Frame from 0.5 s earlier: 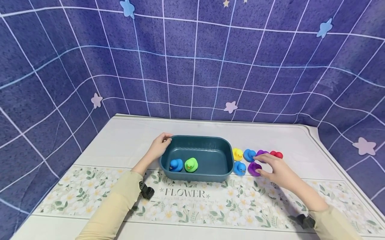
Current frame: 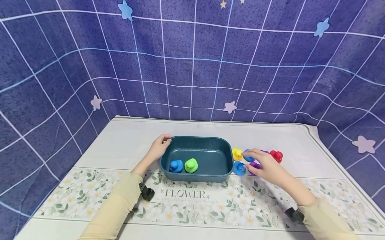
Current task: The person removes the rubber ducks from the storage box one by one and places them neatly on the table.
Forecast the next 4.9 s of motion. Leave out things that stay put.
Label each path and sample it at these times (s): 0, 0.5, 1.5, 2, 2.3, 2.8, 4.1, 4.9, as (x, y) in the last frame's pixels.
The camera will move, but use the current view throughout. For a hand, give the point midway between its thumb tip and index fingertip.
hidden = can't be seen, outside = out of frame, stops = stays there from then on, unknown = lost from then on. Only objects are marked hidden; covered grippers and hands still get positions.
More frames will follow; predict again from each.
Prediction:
right hand: (240, 161) (227, 159) (203, 161) (193, 161) (189, 161) (184, 163) stops

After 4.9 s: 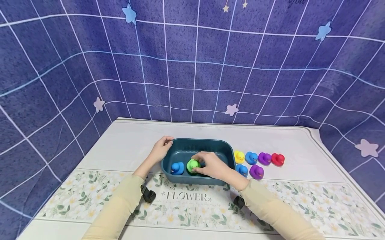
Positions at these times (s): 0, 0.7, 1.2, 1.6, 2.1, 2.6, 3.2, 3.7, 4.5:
green rubber duck: (193, 166) (198, 163) (206, 162) (211, 163) (219, 162) (227, 160) (236, 160) (243, 161) (257, 164)
right hand: (188, 165) (193, 163) (199, 161) (205, 162) (214, 162) (223, 161) (233, 161) (241, 162) (254, 164)

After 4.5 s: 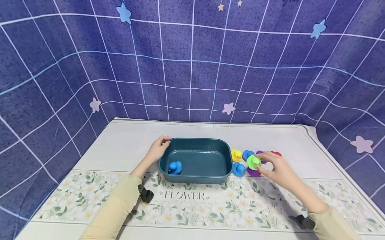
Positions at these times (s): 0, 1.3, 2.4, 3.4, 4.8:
green rubber duck: (254, 163) (269, 168) stops
right hand: (251, 162) (267, 167) (266, 169) (264, 165) (227, 158)

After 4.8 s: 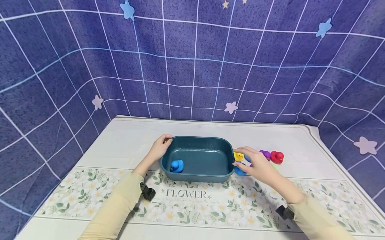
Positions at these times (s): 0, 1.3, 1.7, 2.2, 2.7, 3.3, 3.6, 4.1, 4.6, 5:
right hand: (230, 158) (197, 161) (185, 161) (174, 162) stops

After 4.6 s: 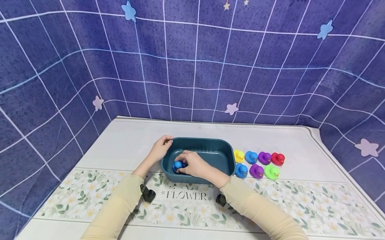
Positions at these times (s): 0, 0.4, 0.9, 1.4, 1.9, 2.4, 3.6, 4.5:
blue rubber duck: (179, 166) (178, 164) (183, 160) (185, 162) (191, 160) (201, 159) (218, 162) (234, 162)
right hand: (172, 165) (172, 164) (177, 161) (180, 161) (187, 159) (196, 158) (213, 162) (230, 162)

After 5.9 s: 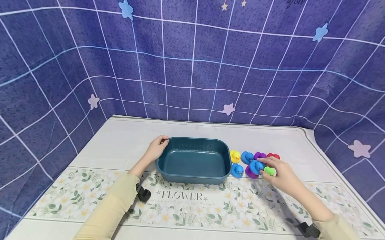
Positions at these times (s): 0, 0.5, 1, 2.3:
blue rubber duck: (257, 167) (266, 168) (275, 168) hidden
right hand: (255, 166) (263, 167) (273, 167) unknown

